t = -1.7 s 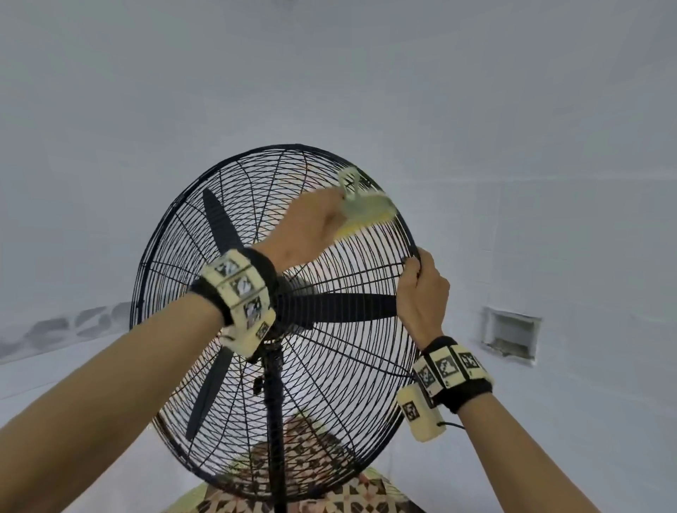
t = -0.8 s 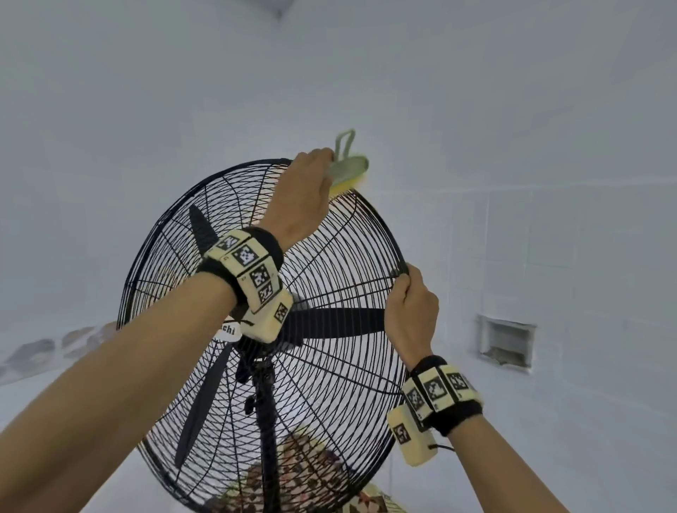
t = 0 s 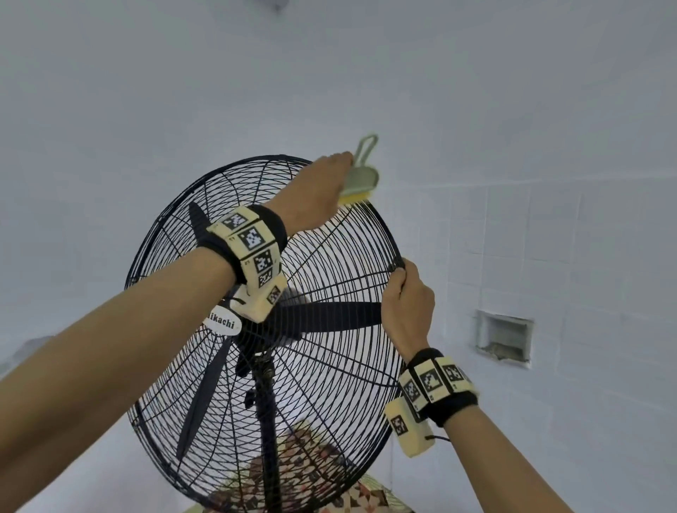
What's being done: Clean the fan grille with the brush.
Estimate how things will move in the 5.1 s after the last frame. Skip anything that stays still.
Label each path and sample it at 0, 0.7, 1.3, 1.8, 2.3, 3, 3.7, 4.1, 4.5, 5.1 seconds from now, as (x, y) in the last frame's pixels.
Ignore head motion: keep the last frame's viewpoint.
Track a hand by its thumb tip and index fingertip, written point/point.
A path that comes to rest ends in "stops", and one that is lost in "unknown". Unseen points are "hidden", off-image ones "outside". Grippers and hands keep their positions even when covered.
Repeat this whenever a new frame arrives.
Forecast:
green hand brush with yellow bristles: (359, 180) (396, 231) (388, 206) (384, 241) (393, 268) (390, 230) (357, 177) (366, 181) (358, 179) (347, 193)
black pedestal fan with wire grille: (262, 328) (266, 326) (261, 327) (264, 330) (258, 321) (258, 314) stops
left hand: (334, 191)/(347, 175) (386, 224)/(380, 225) (382, 199)/(370, 207) (373, 235)/(379, 223) (271, 246)/(286, 196) (295, 226)/(289, 196) stops
right hand: (404, 270)/(391, 265) (406, 272)/(393, 267) (405, 273)/(392, 268) (387, 259)/(408, 242) (402, 289)/(408, 286) (389, 235)/(402, 234) (367, 156)/(374, 165) (374, 165)/(379, 172) (375, 166)/(374, 173) (365, 191)/(371, 184)

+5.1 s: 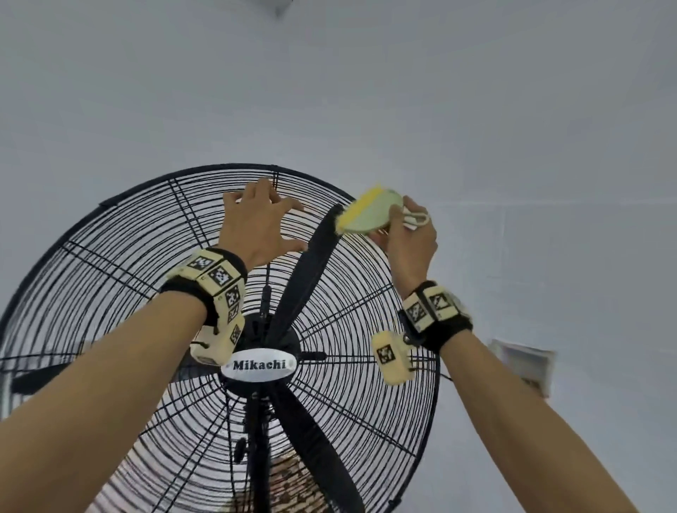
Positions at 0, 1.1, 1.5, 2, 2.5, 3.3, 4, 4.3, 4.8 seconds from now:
green hand brush with yellow bristles: (370, 212) (356, 239) (352, 249) (335, 260) (341, 261) (314, 307) (302, 333) (304, 331) (292, 357)
black pedestal fan with wire grille: (258, 358) (255, 358) (256, 357) (251, 355) (251, 359) (250, 360) (248, 362) stops
left hand: (308, 245)/(297, 208) (306, 245)/(295, 206) (304, 244)/(295, 207) (280, 284)/(255, 221) stops
right hand: (393, 210)/(399, 203) (373, 249)/(384, 231) (371, 255)/(382, 235) (363, 260)/(371, 239) (361, 273)/(372, 249) (338, 319)/(351, 289) (321, 350)/(336, 316) (326, 349)/(339, 316) (320, 362)/(329, 329)

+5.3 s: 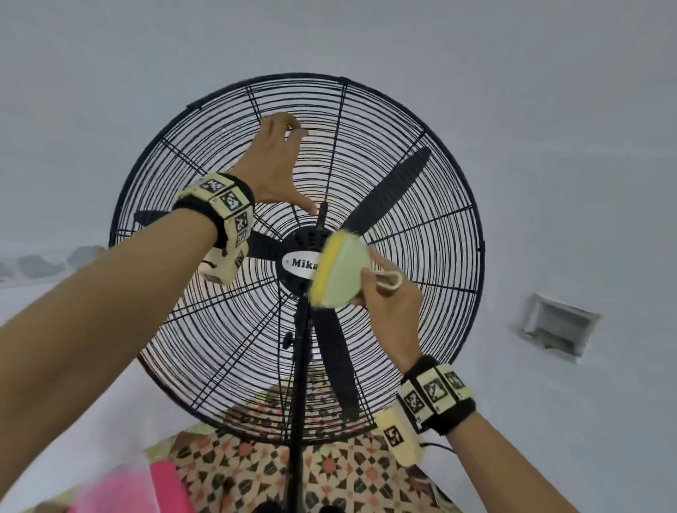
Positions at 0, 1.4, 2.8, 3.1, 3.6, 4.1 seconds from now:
green hand brush with yellow bristles: (342, 270) (348, 230) (338, 192) (338, 188) (364, 201) (368, 192)
right hand: (362, 278)/(368, 254) (365, 221)/(367, 199) (354, 179)/(359, 157) (354, 174)/(355, 155) (372, 175)/(374, 168) (372, 154)/(376, 147)

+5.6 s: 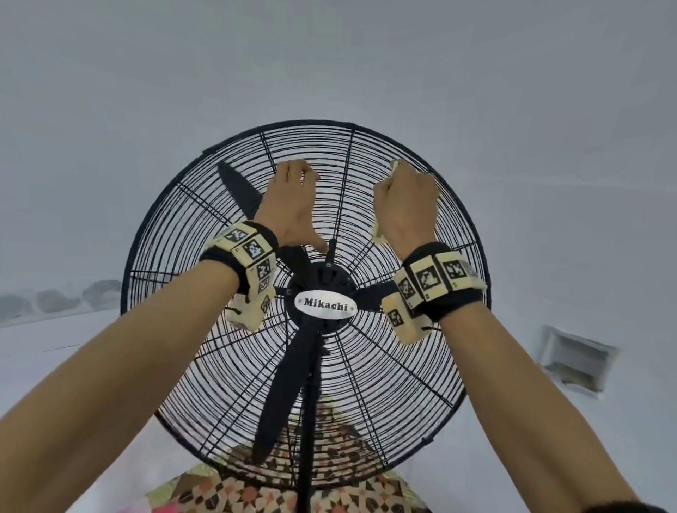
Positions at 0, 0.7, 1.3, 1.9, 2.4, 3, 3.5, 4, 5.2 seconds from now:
green hand brush with yellow bristles: (381, 217) (393, 192) (356, 161) (404, 188) (401, 172) (371, 121) (391, 132) (403, 143) (436, 152)
left hand: (330, 252)/(309, 180) (331, 194)/(325, 136) (333, 202)/(322, 146) stops
right hand: (387, 176)/(386, 177) (402, 159)/(402, 163) (379, 139)/(377, 131) (417, 153)/(420, 151) (409, 133)/(410, 132) (398, 98)/(403, 102) (416, 101)/(424, 111) (427, 103)/(441, 106) (448, 110)/(456, 118)

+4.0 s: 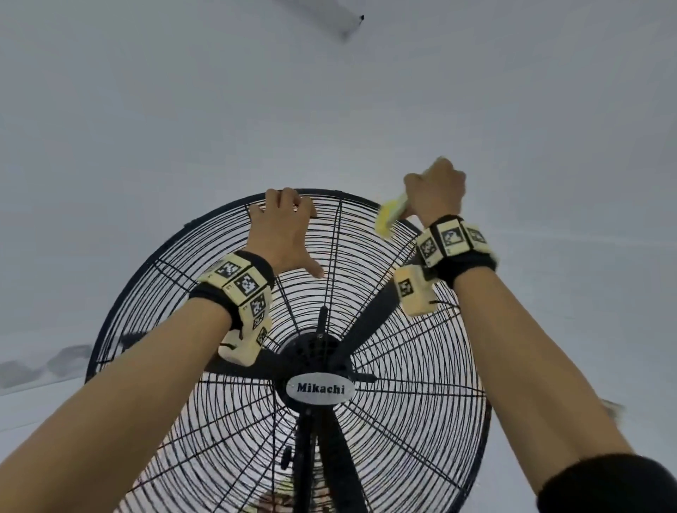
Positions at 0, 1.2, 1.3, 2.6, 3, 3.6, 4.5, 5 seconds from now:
green hand brush with yellow bristles: (394, 212) (426, 219) (394, 192) (363, 194) (356, 200) (359, 214) (366, 229) (360, 233)
right hand: (416, 176)/(428, 177) (436, 180)/(443, 187) (406, 168)/(413, 181) (388, 172)/(389, 178) (381, 169)/(379, 180) (386, 196)/(385, 199) (398, 211)/(394, 213) (391, 228)/(389, 228)

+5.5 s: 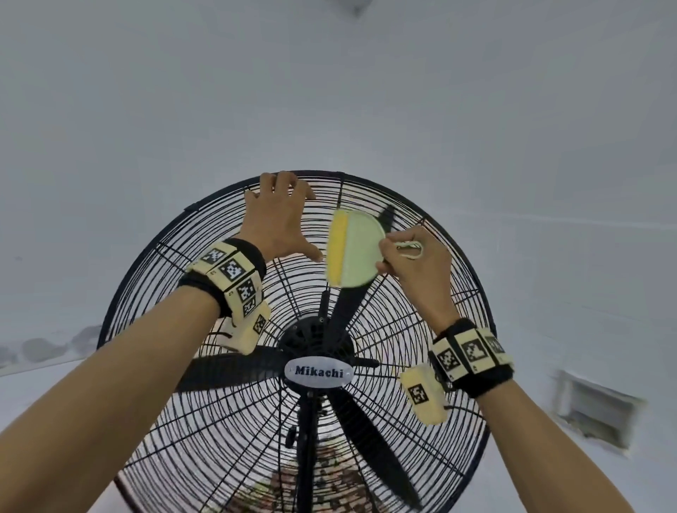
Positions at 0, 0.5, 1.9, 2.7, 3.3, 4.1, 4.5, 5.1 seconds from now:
green hand brush with yellow bristles: (355, 248) (354, 275) (351, 291) (338, 338) (347, 321) (367, 348) (345, 362) (368, 359)
left hand: (321, 259)/(306, 199) (323, 261)/(308, 198) (321, 258)/(308, 197) (296, 346)/(290, 268) (294, 353)/(287, 280) (298, 358)/(290, 283) (293, 357)/(288, 283) (287, 349)/(291, 279)
right hand: (386, 242)/(390, 242) (383, 263)/(381, 240) (379, 285)/(379, 265) (364, 333)/(366, 306) (368, 336)/(373, 306) (370, 354)/(376, 323) (368, 358)/(376, 328) (384, 363)/(393, 334)

